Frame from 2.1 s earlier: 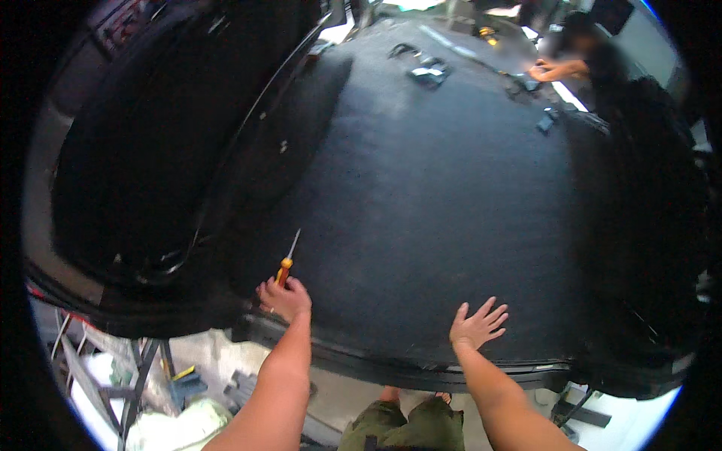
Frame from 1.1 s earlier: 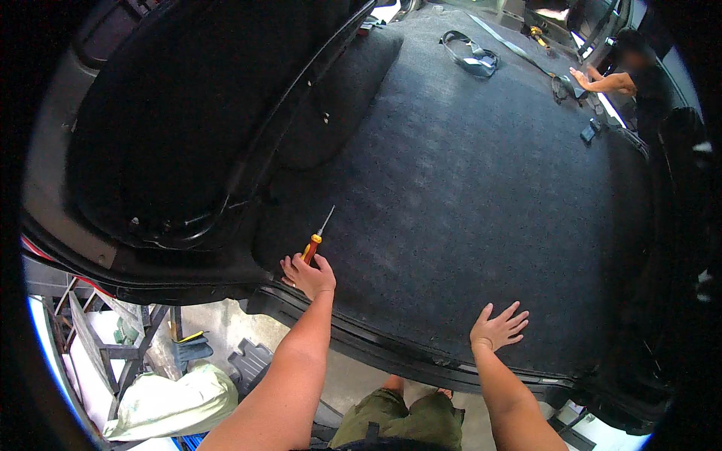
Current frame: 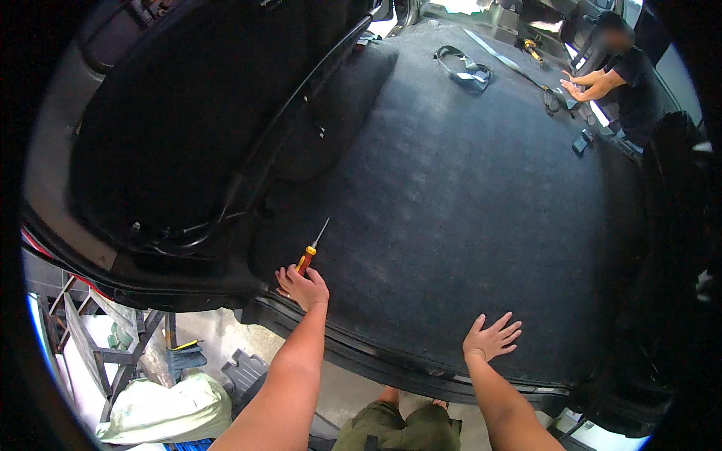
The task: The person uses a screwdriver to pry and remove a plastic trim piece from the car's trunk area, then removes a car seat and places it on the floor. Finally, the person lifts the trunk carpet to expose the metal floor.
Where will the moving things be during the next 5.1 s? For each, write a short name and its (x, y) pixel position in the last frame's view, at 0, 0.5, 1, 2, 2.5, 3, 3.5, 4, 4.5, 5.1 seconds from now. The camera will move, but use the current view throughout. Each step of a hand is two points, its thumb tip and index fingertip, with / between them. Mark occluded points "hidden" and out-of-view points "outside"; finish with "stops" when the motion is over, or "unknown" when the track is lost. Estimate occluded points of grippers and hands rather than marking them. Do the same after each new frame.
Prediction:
red and yellow screwdriver: (310, 250) (309, 249) (309, 248) (309, 249) (309, 250) (307, 248) (302, 247) (292, 244) (271, 253) (261, 256)
dark trunk carpet with grey felt backing: (457, 201) (457, 201) (457, 201) (457, 201) (457, 201) (457, 201) (457, 201) (457, 201) (429, 201) (427, 201)
left hand: (307, 269)/(292, 267) (306, 267)/(293, 265) (307, 266)/(293, 264) (307, 267)/(293, 265) (306, 267)/(291, 265) (304, 266)/(289, 264) (297, 265)/(284, 264) (295, 261)/(289, 269) (269, 265)/(270, 277) (255, 267)/(263, 267)

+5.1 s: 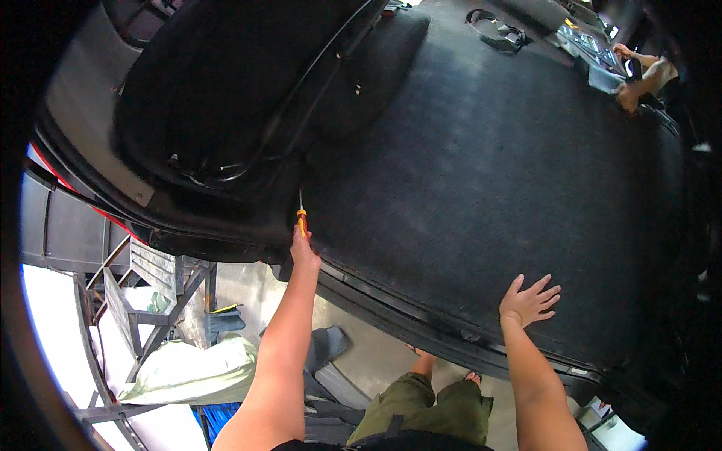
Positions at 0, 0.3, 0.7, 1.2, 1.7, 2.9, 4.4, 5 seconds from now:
red and yellow screwdriver: (301, 213) (301, 205) (349, 183) (513, 261) (507, 258) (413, 191) (358, 182) (358, 182)
dark trunk carpet with grey felt backing: (468, 160) (469, 157) (494, 161) (513, 157) (504, 163) (500, 155) (503, 149) (529, 161)
left hand: (295, 223)/(303, 225) (294, 220)/(302, 221) (338, 205)/(344, 217) (507, 272)/(492, 266) (490, 255)/(479, 255) (399, 204)/(422, 217) (354, 200)/(336, 195) (388, 405)/(383, 391)

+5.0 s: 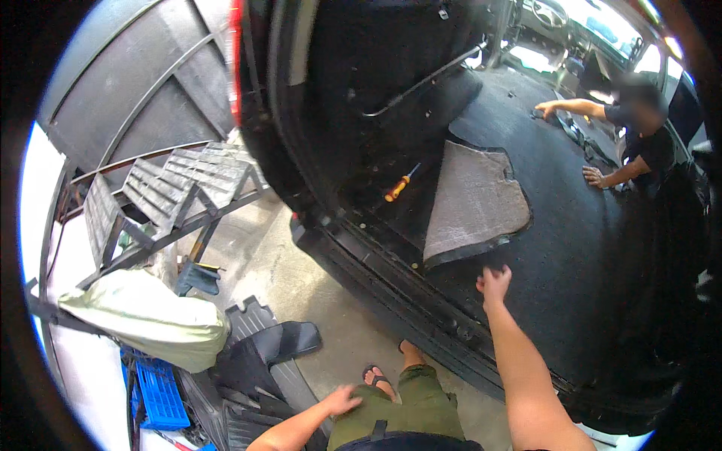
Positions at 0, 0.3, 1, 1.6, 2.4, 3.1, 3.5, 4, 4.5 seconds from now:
dark trunk carpet with grey felt backing: (536, 192) (536, 192) (536, 192) (536, 192) (536, 192) (499, 198) (528, 196) (533, 204) (529, 205)
left hand: (364, 400)/(357, 388) (291, 439)/(284, 438) (328, 442)/(328, 441) outside outside (379, 216)/(359, 211) (489, 253)/(486, 247) (507, 262)/(504, 259) (517, 254)/(515, 251)
right hand: (486, 267)/(502, 264) (468, 408)/(479, 389) (467, 406)/(474, 389) outside outside/(481, 449) (499, 282)/(523, 282) (500, 288)/(524, 285) (499, 296)/(522, 285) (497, 296)/(520, 287)

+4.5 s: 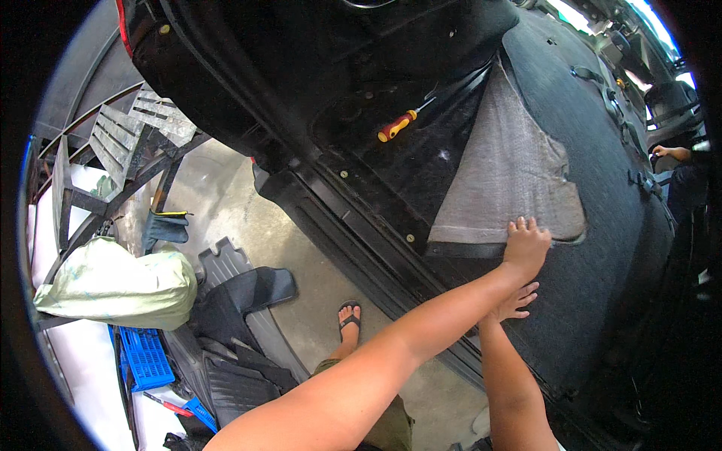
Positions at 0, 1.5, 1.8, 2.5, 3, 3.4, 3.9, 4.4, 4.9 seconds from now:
dark trunk carpet with grey felt backing: (561, 178) (563, 172) (563, 172) (563, 172) (563, 172) (563, 172) (602, 261) (613, 289) (593, 241)
left hand: (540, 241)/(538, 237) (542, 295)/(564, 258) (452, 216)/(447, 176) (422, 201)/(408, 171) (420, 199)/(408, 169) (417, 195)/(406, 167) (411, 187)/(402, 159) (407, 181)/(397, 155) (404, 177)/(394, 151)

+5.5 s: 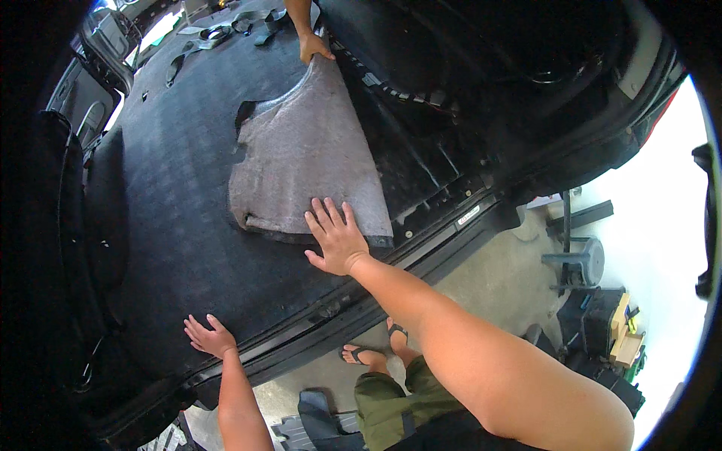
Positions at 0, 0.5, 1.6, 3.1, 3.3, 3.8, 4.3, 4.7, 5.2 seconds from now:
dark trunk carpet with grey felt backing: (231, 163) (231, 159) (217, 170) (148, 94) (140, 92) (148, 116) (138, 136) stops
left hand: (207, 316)/(188, 316) (208, 316)/(189, 317) (241, 326)/(222, 334) (81, 204)/(90, 213) (53, 137)/(56, 144) (90, 128)/(86, 101) (246, 372)/(226, 361) (311, 406)/(302, 402) (294, 395)/(291, 392)
right hand: (310, 251)/(310, 211) (311, 251)/(310, 211) (390, 215)/(392, 220) (269, 140)/(284, 152) (403, 238)/(407, 236) (464, 273)/(465, 277) (453, 269)/(457, 267) (434, 244)/(437, 243) (457, 266)/(460, 264)

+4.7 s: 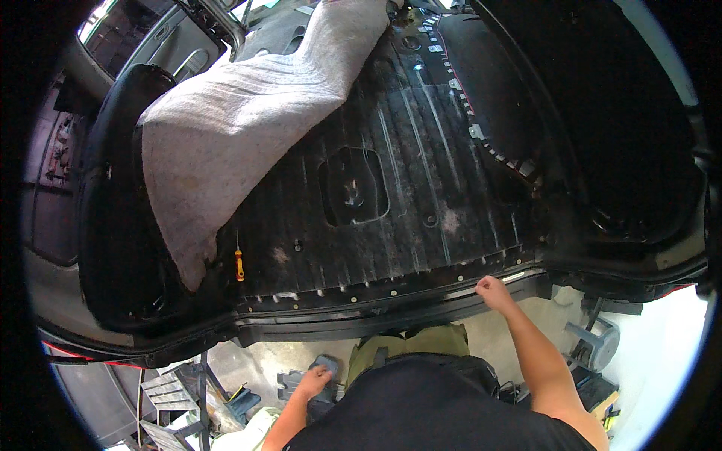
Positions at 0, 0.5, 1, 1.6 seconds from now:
left hand: (331, 373)/(324, 367) (322, 361)/(320, 357) (363, 383)/(368, 386) (368, 422)/(367, 419)
right hand: (477, 289)/(480, 288) (488, 310)/(492, 309) (483, 283)/(483, 276) unknown

